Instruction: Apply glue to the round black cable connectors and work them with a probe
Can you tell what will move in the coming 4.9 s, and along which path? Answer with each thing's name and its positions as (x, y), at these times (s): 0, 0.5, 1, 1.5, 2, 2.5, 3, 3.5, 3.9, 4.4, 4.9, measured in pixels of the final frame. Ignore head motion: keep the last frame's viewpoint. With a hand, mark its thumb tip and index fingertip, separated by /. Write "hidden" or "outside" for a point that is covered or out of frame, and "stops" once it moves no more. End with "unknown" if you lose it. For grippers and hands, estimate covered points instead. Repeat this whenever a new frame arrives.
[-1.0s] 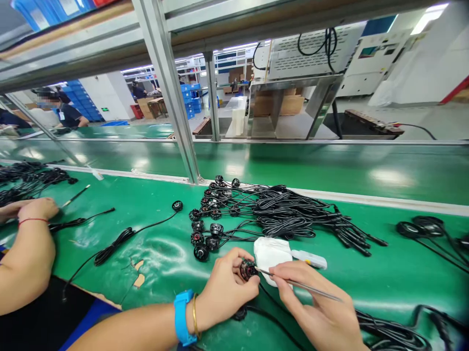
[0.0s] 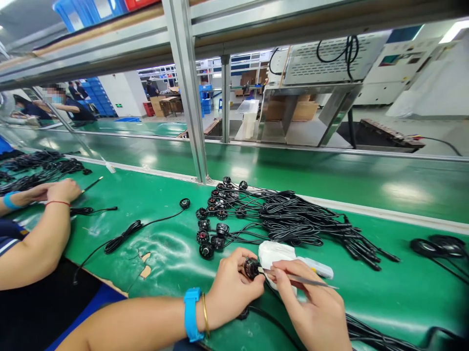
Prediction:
round black connector with cable: (251, 268) (251, 268) (251, 270) (250, 269) (253, 270) (251, 269) (251, 265) (252, 268) (253, 266) (259, 263) (263, 273)
thin metal probe: (299, 279) (299, 286) (290, 289) (283, 267) (298, 278) (300, 282) (329, 283) (297, 280) (363, 278) (316, 277) (306, 281)
left hand: (262, 279)/(258, 263) (263, 281)/(259, 264) (261, 282)/(260, 267) (262, 281)/(262, 268) (263, 283)/(261, 269) (263, 280)/(258, 265) (263, 278)/(260, 261) (264, 282)/(261, 266) (265, 280)/(261, 262) (266, 278)/(262, 258) (266, 283)/(271, 270)
right hand: (280, 273)/(275, 273) (281, 279)/(272, 276) (278, 282)/(269, 280) (275, 270)/(268, 271) (279, 275)/(274, 273) (277, 275)/(274, 276) (293, 271)/(288, 273) (276, 277)/(271, 280) (320, 265)/(314, 261) (294, 276)/(287, 284) (285, 292)/(286, 298)

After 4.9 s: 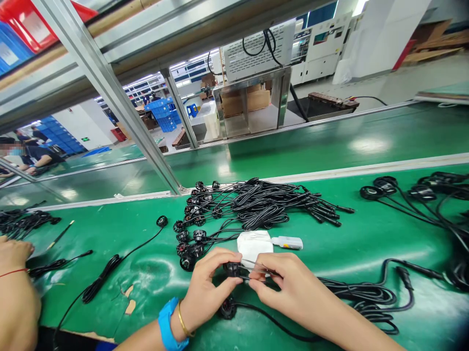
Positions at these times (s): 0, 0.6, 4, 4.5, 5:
round black connector with cable: (235, 270) (238, 272) (233, 263) (233, 261) (231, 260)
thin metal probe: (261, 266) (259, 267) (336, 233) stops
left hand: (240, 278)/(242, 264) (240, 280)/(243, 265) (236, 270)/(238, 262) (237, 270)/(239, 262) (233, 269)/(237, 260)

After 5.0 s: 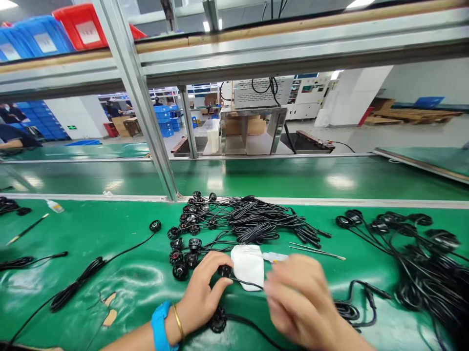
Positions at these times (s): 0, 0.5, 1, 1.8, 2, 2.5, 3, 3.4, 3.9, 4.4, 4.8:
round black connector with cable: hidden hidden hidden hidden hidden hidden hidden hidden hidden (171, 231) (184, 228)
left hand: (230, 278)/(234, 270) (229, 276)/(232, 267) (230, 278)/(236, 270) (228, 279)/(236, 270) (225, 280)/(235, 273) (224, 286)/(231, 271) (184, 237)/(191, 231) (171, 236)/(175, 238) (168, 236)/(173, 228) (172, 238)/(175, 224) (187, 233)/(187, 218)

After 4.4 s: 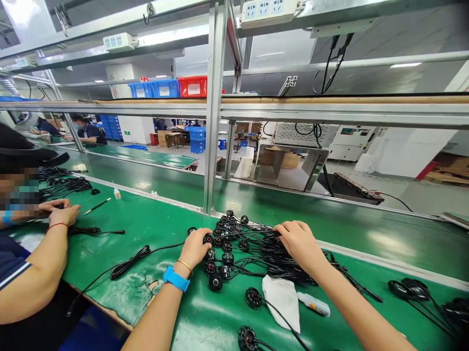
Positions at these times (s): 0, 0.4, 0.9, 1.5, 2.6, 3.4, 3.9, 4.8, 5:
round black connector with cable: (208, 239) (229, 238) (258, 279) (260, 275) (265, 292) (263, 286) stops
left hand: (208, 245)/(212, 233) (230, 244)/(231, 231) (262, 290)/(271, 274) (262, 277)/(266, 268) (262, 274)/(267, 300) (261, 276)/(266, 277) (266, 298)/(269, 285) (264, 292)/(265, 273) (265, 295)/(268, 274)
right hand: (284, 234)/(277, 233) (332, 239)/(317, 240) outside (279, 291)/(273, 290) (298, 308)/(280, 293) (287, 308)/(271, 298) (279, 307)/(265, 298) (277, 298)/(276, 314) (276, 300)/(273, 311)

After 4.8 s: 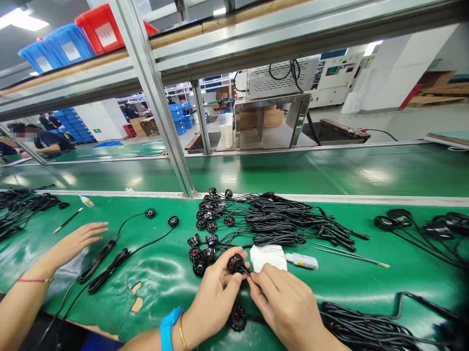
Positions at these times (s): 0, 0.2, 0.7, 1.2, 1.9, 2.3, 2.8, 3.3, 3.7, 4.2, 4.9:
round black connector with cable: (236, 264) (240, 265) (242, 267) (242, 267) (241, 269) (240, 270) (242, 269) (240, 269) (241, 273) (242, 268) (240, 267)
left hand: (243, 272)/(245, 250) (245, 275)/(247, 251) (250, 277)/(251, 254) (251, 277)/(251, 251) (247, 278)/(246, 258) (238, 281)/(250, 264) (241, 274)/(248, 257) (249, 279)/(246, 258) (248, 282)/(246, 264) (244, 272)/(246, 255) (251, 279)/(244, 261)
right hand: (256, 276)/(257, 291) (256, 278)/(254, 289) (257, 277)/(256, 287) (257, 276)/(256, 286) (256, 276)/(253, 282) (251, 284)/(247, 287) (258, 279)/(255, 283) (258, 284)/(254, 284) (254, 285)/(256, 292) (254, 272)/(257, 282) (288, 256)/(288, 257)

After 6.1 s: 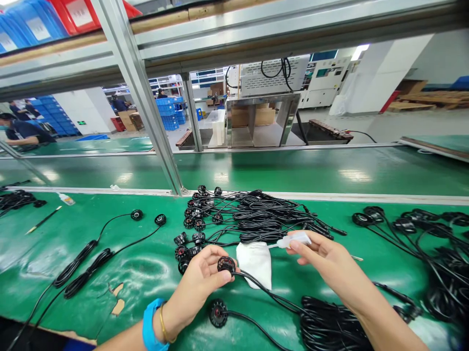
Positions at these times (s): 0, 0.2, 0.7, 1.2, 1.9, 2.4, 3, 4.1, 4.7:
small white glue bottle: (295, 241) (295, 241) (298, 242) (296, 253) (293, 272) (292, 288) (291, 288) (290, 296) (288, 297)

